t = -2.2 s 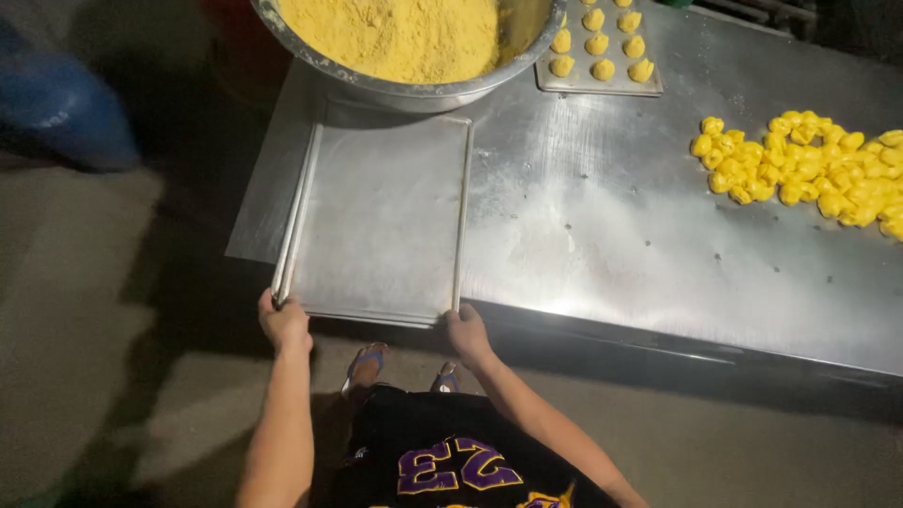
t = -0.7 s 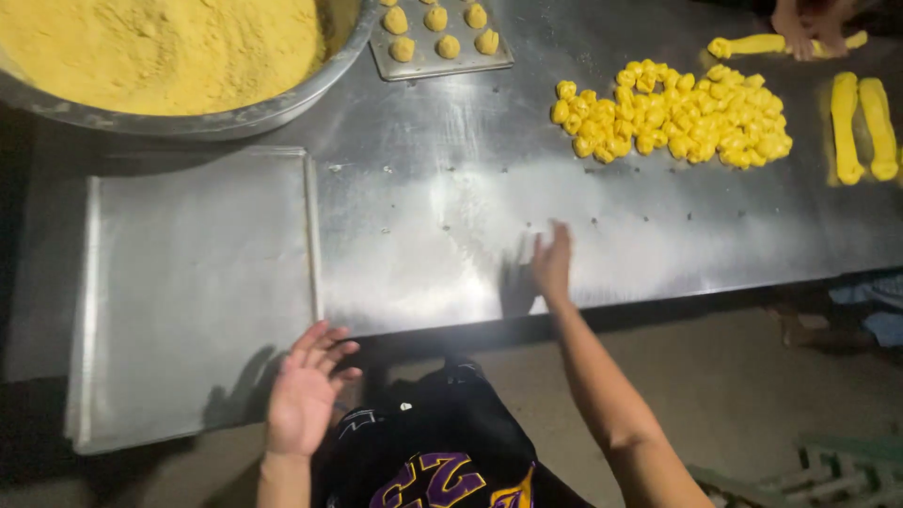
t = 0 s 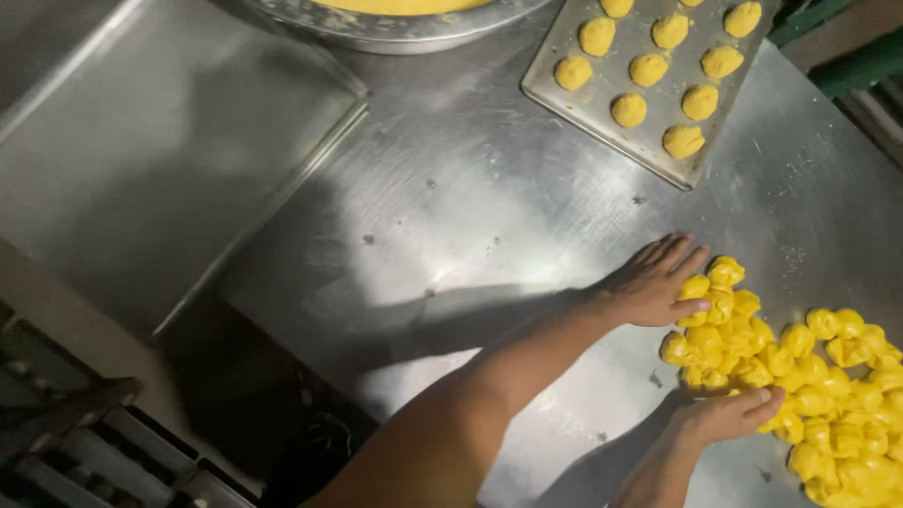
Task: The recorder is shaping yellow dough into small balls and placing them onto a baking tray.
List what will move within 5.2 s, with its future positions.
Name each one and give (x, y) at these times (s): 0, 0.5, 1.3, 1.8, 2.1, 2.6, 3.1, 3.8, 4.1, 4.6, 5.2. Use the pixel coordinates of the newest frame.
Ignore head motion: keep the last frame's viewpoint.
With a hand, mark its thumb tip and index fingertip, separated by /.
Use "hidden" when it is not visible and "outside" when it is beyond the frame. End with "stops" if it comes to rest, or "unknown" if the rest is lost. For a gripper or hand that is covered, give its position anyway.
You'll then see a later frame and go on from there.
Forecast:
clump of yellow dough pieces: (720, 336) (720, 326) (532, 151) stops
small yellow dough ball: hidden hidden hidden hidden hidden (366, 289) (439, 33) stops
small yellow dough ball: hidden hidden (754, 322) (742, 294) (516, 300) (400, 290) (458, 388) (495, 371) (488, 386) (400, 331) hidden
small yellow dough ball: hidden hidden hidden hidden hidden hidden hidden hidden hidden (376, 323) (328, 266)
left hand: (705, 305)/(703, 244) (718, 287)/(721, 266) (414, 242)/(410, 227) (391, 352)/(390, 333) (445, 360)/(433, 298) (358, 307)/(369, 279) (404, 177)/(434, 135) (375, 209)/(419, 185) (354, 211)/(399, 182) (376, 347)/(385, 297) (378, 252)/(369, 216)
right hand: (768, 396)/(781, 386) (777, 349)/(764, 311) (767, 327)/(799, 318) (739, 296)/(757, 307) (524, 304)/(524, 300) (382, 287)/(397, 291) (462, 382)/(462, 388) (491, 370)/(497, 375) (485, 383)/(490, 388) (387, 335)/(392, 320) (473, 340)/(484, 330)

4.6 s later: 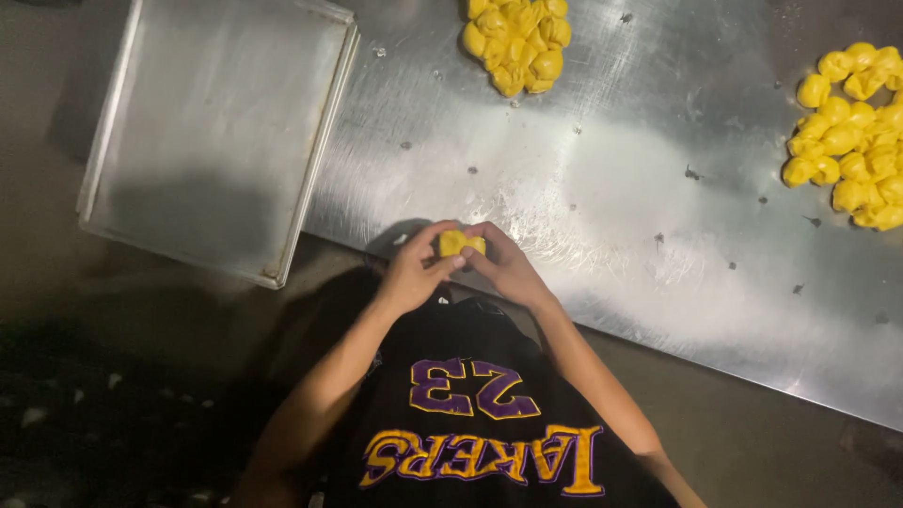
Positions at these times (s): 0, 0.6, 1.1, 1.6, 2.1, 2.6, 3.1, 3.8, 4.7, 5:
stack of metal baking trays: (219, 134) (219, 134) (231, 137) (230, 161) (215, 179) (232, 186) (250, 194) (214, 179) (197, 119) (197, 119)
small yellow dough ball: (473, 246) hidden hidden (527, 206) (527, 206) (527, 206) (527, 206) (527, 206) hidden hidden
small yellow dough ball: (450, 244) (383, 216) (323, 191) (323, 191) (323, 191) (323, 191) (323, 191) (323, 191) (323, 191) (358, 234)
left hand: (458, 264)/(448, 222) (426, 190)/(406, 162) (189, 247)/(196, 246) (268, 280)/(272, 275) (271, 255)/(285, 245) unknown
right hand: (464, 250)/(462, 238) (537, 233)/(544, 220) (511, 187)/(525, 173) (299, 194)/(302, 154) outside outside outside (323, 196)/(323, 176) (495, 223)/(521, 205) (503, 237)/(511, 222)

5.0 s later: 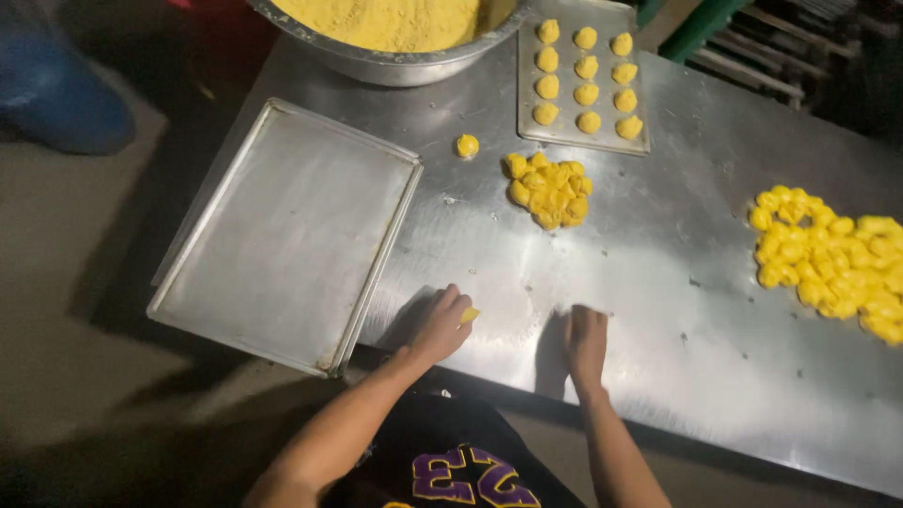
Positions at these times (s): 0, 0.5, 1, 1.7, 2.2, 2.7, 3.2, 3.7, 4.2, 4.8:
small yellow dough ball: hidden hidden hidden hidden hidden hidden hidden (515, 281) (328, 118) (321, 104)
small yellow dough ball: (467, 315) hidden hidden hidden (458, 265) (511, 261) (461, 269) (395, 239) (296, 108) (298, 96)
left hand: (465, 318)/(464, 304) (498, 259)/(494, 248) (468, 247)/(471, 236) (488, 219)/(489, 209) (459, 263)/(461, 252) (512, 259)/(515, 250) (470, 272)/(468, 251) (405, 248)/(399, 221) (296, 117)/(294, 79) (289, 105)/(279, 53)
right hand: (567, 319)/(572, 307) (549, 274)/(557, 264) (583, 282)/(589, 269) (572, 252)/(576, 243) (587, 305)/(590, 300) (538, 270)/(542, 260) (548, 312)/(551, 294) (503, 279)/(519, 266) (312, 112)/(319, 93) (304, 103)/(313, 73)

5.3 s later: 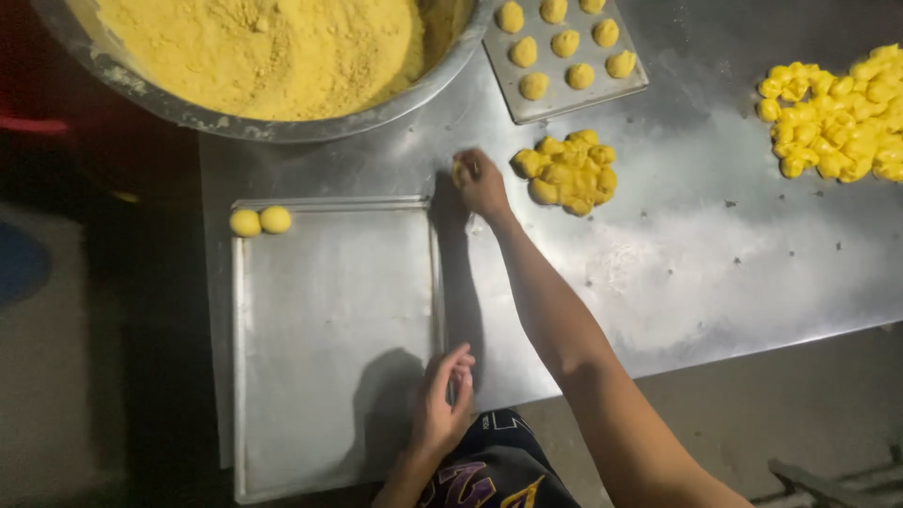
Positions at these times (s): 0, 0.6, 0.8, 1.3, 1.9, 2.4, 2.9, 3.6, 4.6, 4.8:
small yellow dough ball: (460, 171) (614, 327) (655, 338) hidden hidden hidden hidden hidden (533, 274) (422, 226)
small yellow dough ball: (526, 162) (525, 138) (539, 215) hidden hidden hidden hidden hidden (361, 225) (330, 196)
left hand: (464, 377)/(460, 350) (529, 149)/(522, 127) (542, 221)/(535, 209) (569, 282)/(564, 271) (554, 240)/(551, 234) (551, 252)/(550, 244) (512, 321)/(511, 311) (548, 314)/(552, 308) (372, 237)/(358, 213) (338, 207)/(325, 182)
right hand: (468, 173)/(463, 164) (609, 333)/(606, 312) (647, 333)/(642, 323) (599, 296)/(602, 281) (597, 256)/(600, 242) (630, 253)/(636, 236) (653, 285)/(656, 282) (637, 310)/(635, 297) (527, 284)/(537, 261) (421, 236)/(426, 209)

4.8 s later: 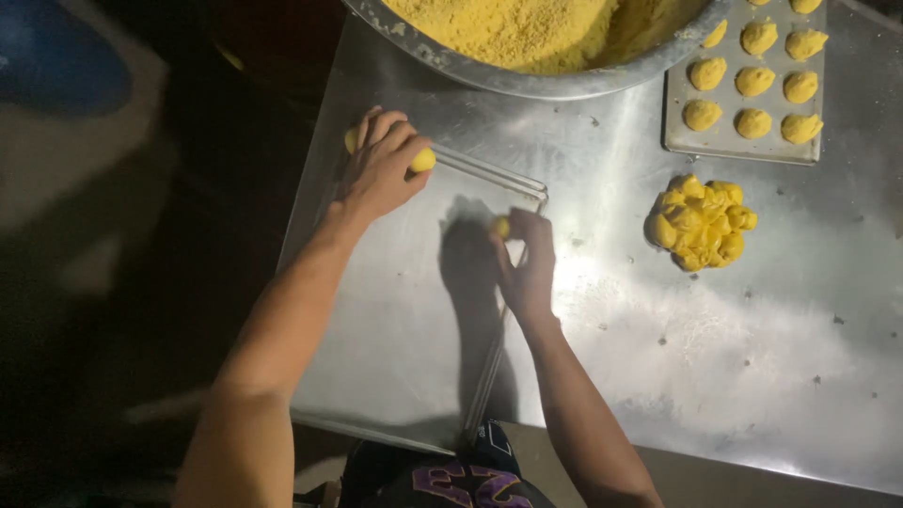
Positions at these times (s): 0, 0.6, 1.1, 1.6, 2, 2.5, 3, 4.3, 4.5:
small yellow dough ball: (499, 227) (479, 201) (463, 180) stops
small yellow dough ball: (422, 159) (411, 137) (436, 168) stops
small yellow dough ball: hidden hidden hidden (767, 357) (708, 434) (704, 365) (634, 346) (794, 501) outside
small yellow dough ball: hidden hidden hidden hidden hidden (579, 317) (547, 336) outside outside
left hand: (426, 174)/(426, 144) (411, 162)/(416, 118) (447, 368)/(453, 351) (599, 372)/(603, 347) (653, 235)/(640, 221) (576, 335)/(558, 315) (556, 343)/(547, 330) outside outside
right hand: (496, 238)/(514, 215) (432, 166)/(439, 130) (708, 260)/(737, 234) (767, 362)/(761, 347) (707, 448)/(701, 411) (699, 379)/(702, 350) (642, 355)/(635, 339) (796, 505)/(772, 487) outside/(744, 503)

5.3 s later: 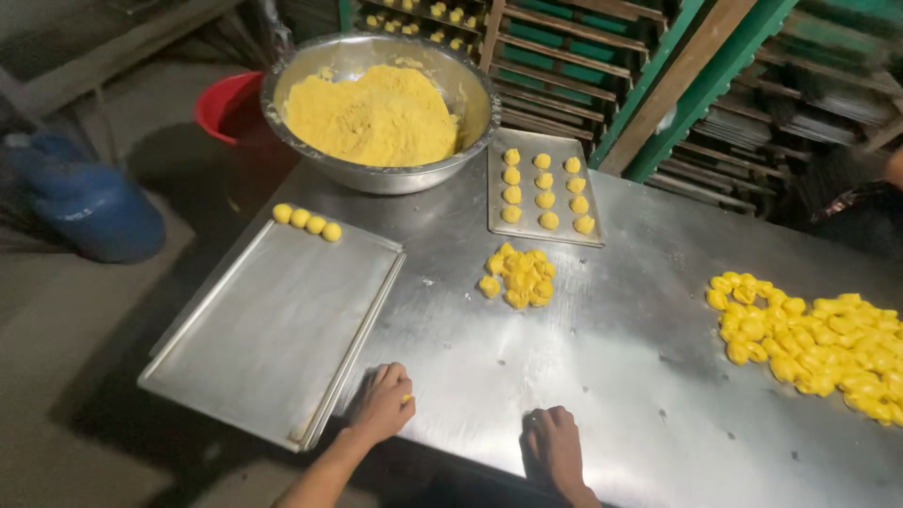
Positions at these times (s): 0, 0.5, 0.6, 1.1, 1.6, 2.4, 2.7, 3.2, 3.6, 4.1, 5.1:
small yellow dough ball: hidden hidden hidden hidden hidden hidden hidden hidden (517, 396) (389, 262) (373, 233)
small yellow dough ball: (406, 399) hidden hidden hidden hidden hidden (473, 368) (427, 357) (424, 359) (361, 244) (358, 227)
left hand: (409, 397)/(405, 392) (459, 365)/(458, 356) (442, 377)/(446, 367) (458, 332)/(457, 326) (428, 336)/(430, 326) (463, 326)/(463, 317) (477, 365)/(480, 354) (431, 358)/(430, 342) (424, 367)/(427, 343) (364, 256)/(363, 236) (349, 295)/(348, 276)
right hand: (533, 429)/(536, 412) (480, 381)/(488, 364) (486, 406)/(491, 383) (518, 365)/(525, 355) (549, 376)/(552, 362) (511, 360)/(515, 346) (499, 375)/(501, 359) (510, 399)/(510, 379) (515, 421)/(515, 384) (388, 278)/(394, 257) (504, 297)/(510, 280)

